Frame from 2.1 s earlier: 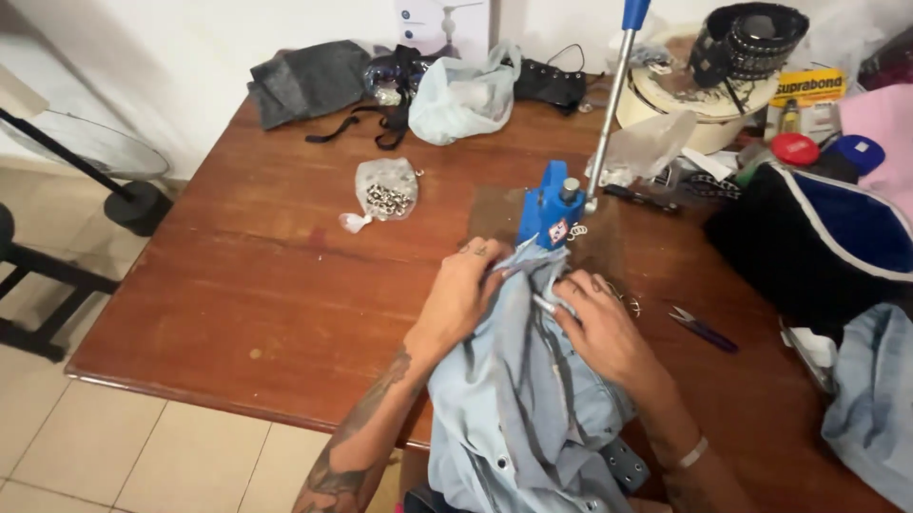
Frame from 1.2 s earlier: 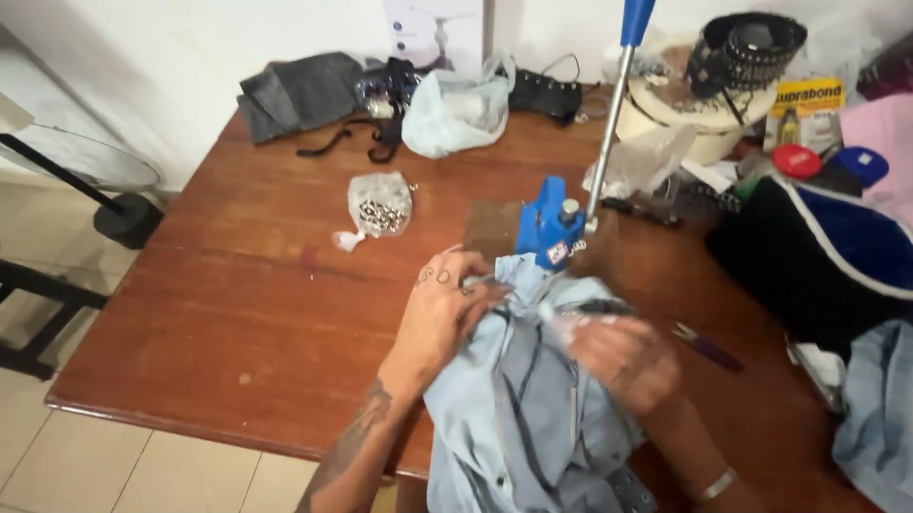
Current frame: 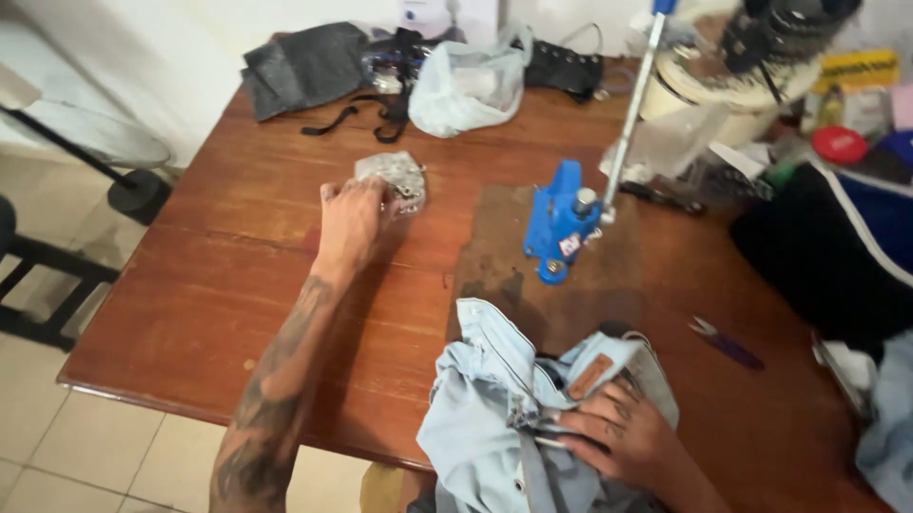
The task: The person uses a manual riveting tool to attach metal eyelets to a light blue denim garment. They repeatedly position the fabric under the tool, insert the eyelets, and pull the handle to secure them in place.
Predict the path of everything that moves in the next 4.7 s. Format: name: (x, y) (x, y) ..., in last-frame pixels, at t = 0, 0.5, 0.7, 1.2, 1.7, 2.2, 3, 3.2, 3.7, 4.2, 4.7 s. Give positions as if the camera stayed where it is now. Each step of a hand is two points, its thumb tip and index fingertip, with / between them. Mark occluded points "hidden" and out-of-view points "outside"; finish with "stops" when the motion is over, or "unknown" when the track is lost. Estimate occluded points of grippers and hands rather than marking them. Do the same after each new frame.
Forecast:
light blue denim garment: (531, 425) (533, 444) (533, 445) (536, 446) (536, 444) (561, 478) (561, 478) (561, 478) (561, 478) (543, 464) (553, 407)
small metal eyelet: hidden hidden hidden hidden hidden (547, 380) (602, 307) (572, 283) (565, 275) (559, 267) hidden
left hand: (398, 204)/(383, 201) (558, 275)/(539, 270) (550, 274)/(537, 271) (547, 270)/(542, 270) (502, 258)/(501, 253) (545, 377)/(548, 376) (523, 370)/(552, 342) (457, 387)/(487, 364) (446, 382)/(474, 368) (495, 384)/(517, 305) (507, 281)/(499, 276)
right hand: (558, 439)/(562, 420) (559, 447)/(560, 426) (558, 447)/(558, 427) (561, 449)/(562, 427) (572, 445)/(578, 423) (554, 403)/(569, 367) (609, 312)/(611, 303) (582, 291)/(587, 278) (548, 270)/(549, 264) (570, 386)/(580, 333) (615, 301)/(608, 298)

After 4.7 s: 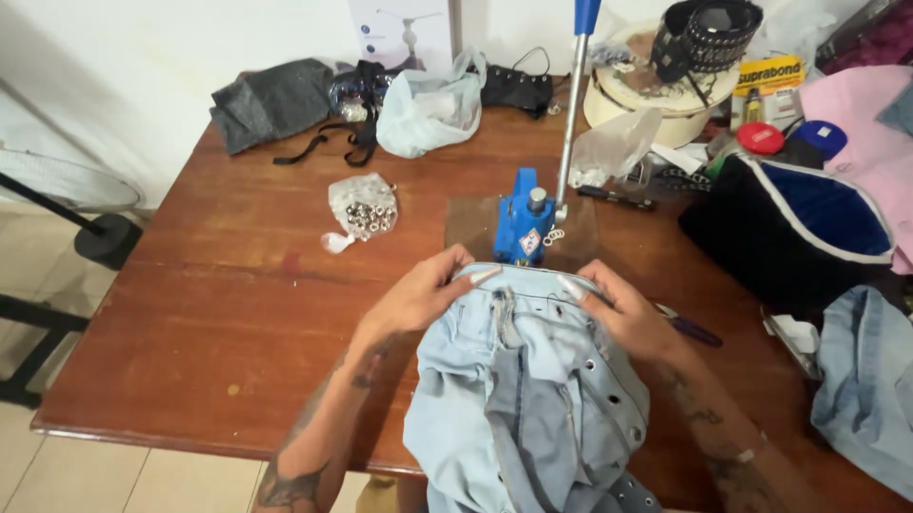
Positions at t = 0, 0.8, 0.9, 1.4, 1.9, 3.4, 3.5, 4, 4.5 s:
light blue denim garment: (525, 388) (520, 354) (522, 352) (518, 363) (525, 368) (518, 353) (520, 349) (529, 368) (526, 366)
left hand: (476, 281)/(469, 279) (471, 216)/(464, 220) (477, 202)/(471, 210) (465, 263)/(467, 220) (498, 212)/(493, 212) (499, 174)/(494, 179) (470, 180)/(467, 177) (491, 278)/(485, 286) (503, 306)/(484, 286)
right hand: (577, 291)/(571, 289) (543, 227)/(550, 213) (544, 218)/(552, 202) (548, 291)/(570, 253) (583, 240)/(586, 234) (545, 289)/(556, 281) (554, 280)/(559, 277) (545, 265)/(544, 277) (542, 276)/(543, 269)

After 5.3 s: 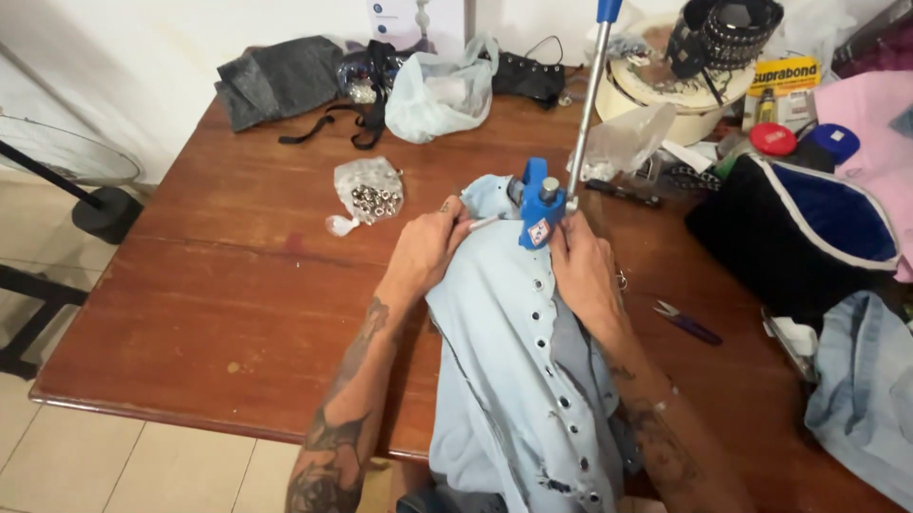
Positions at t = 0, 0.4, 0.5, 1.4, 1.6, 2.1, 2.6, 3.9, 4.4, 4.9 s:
light blue denim garment: (522, 349) (518, 340) (519, 339) (518, 348) (518, 344) (520, 344) (520, 341) (538, 346) (538, 339) (535, 336)
left hand: (477, 225)/(465, 224) (477, 225)/(464, 223) (474, 231)/(465, 228) (516, 266)/(525, 243) (522, 266)/(527, 243) (533, 263)/(520, 231) (531, 259)/(528, 250) (527, 267)/(524, 256) stops
right hand: (555, 223)/(559, 229) (550, 226)/(559, 234) (548, 228)/(557, 234) (549, 233)/(569, 221) (547, 233)/(571, 219) (547, 234)/(569, 220) (555, 226)/(575, 207) (591, 242)/(599, 226) (582, 259)/(590, 192) (612, 187)/(611, 173)

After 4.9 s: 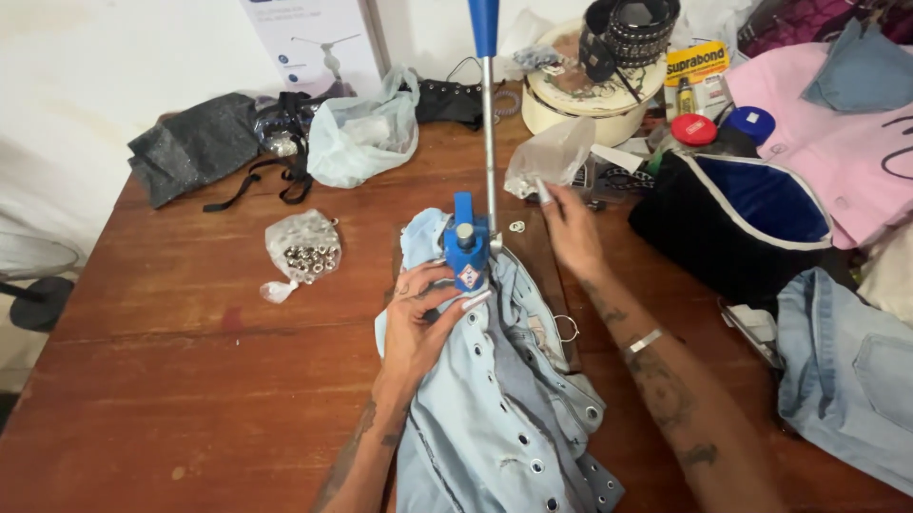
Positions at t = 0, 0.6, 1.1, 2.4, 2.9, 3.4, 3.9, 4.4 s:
light blue denim garment: (485, 378) (482, 376) (478, 378) (472, 395) stops
small metal washer ring: (518, 227) hidden hidden (490, 282) (533, 271) (536, 280) (551, 280) (519, 288)
right hand: (545, 201)/(542, 186) (512, 212)/(513, 206) (516, 205)/(517, 198) (511, 290)/(507, 279) (540, 274)/(542, 262) (544, 283)/(534, 271) (560, 283)/(563, 274) (534, 305)/(544, 287)

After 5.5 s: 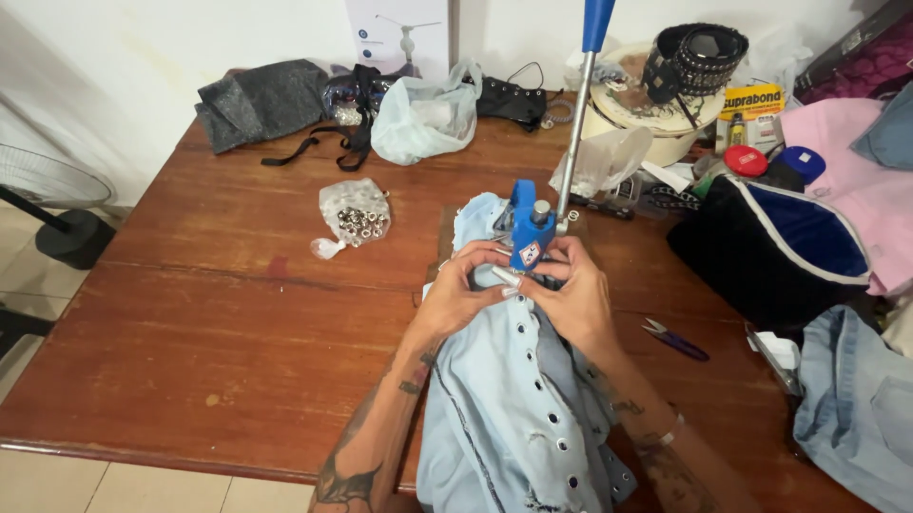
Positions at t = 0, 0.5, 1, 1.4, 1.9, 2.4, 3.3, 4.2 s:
light blue denim garment: (514, 370) (517, 363) (511, 363) (515, 365) (514, 364) (515, 376) (515, 397) (508, 375)
riveting press lever with blue grip: (581, 108) (581, 108) (581, 108) (581, 108) (581, 108) (591, 102) (567, 301) (567, 312)
left hand: (515, 296)/(513, 265) (501, 295)/(502, 247) (478, 287)/(485, 288) (480, 285)/(483, 294) (468, 233)/(473, 219) outside/(669, 23) (632, 386)/(609, 401) (647, 427)/(590, 441)
right hand: (513, 282)/(541, 251) (516, 279)/(545, 245) (516, 277)/(546, 238) (518, 278)/(543, 246) (522, 281)/(545, 249) (519, 283)/(549, 246) (513, 290)/(534, 271) (520, 284)/(522, 263)

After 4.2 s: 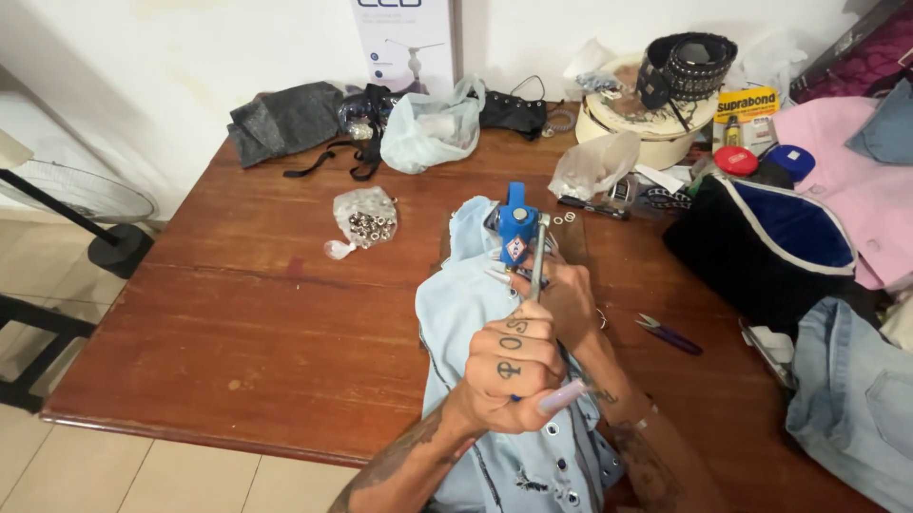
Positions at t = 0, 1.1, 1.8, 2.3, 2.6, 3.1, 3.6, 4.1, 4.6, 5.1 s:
light blue denim garment: (499, 363) (507, 384) (509, 361) (506, 372) (506, 377) (502, 364) (497, 349) (497, 373) (501, 379) (483, 399)
riveting press lever with blue grip: (536, 292) (539, 264) (555, 111) stops
left hand: (586, 380)/(544, 398) (579, 268)/(557, 312) (507, 84)/(498, 55) (472, 307)/(472, 301) (466, 359)/(455, 347) (508, 357)/(508, 302) (470, 280)/(422, 201) (468, 306)/(467, 275) (479, 301)/(475, 282) (475, 298)/(466, 280)
right hand: (511, 278)/(513, 259) (524, 282)/(529, 281) (563, 277)/(576, 245) (541, 293)/(544, 299) (539, 353)/(556, 372) (559, 290)/(573, 244) (564, 256)/(577, 223) (538, 317)/(538, 298) (539, 260)/(556, 237) (496, 364)/(501, 333)

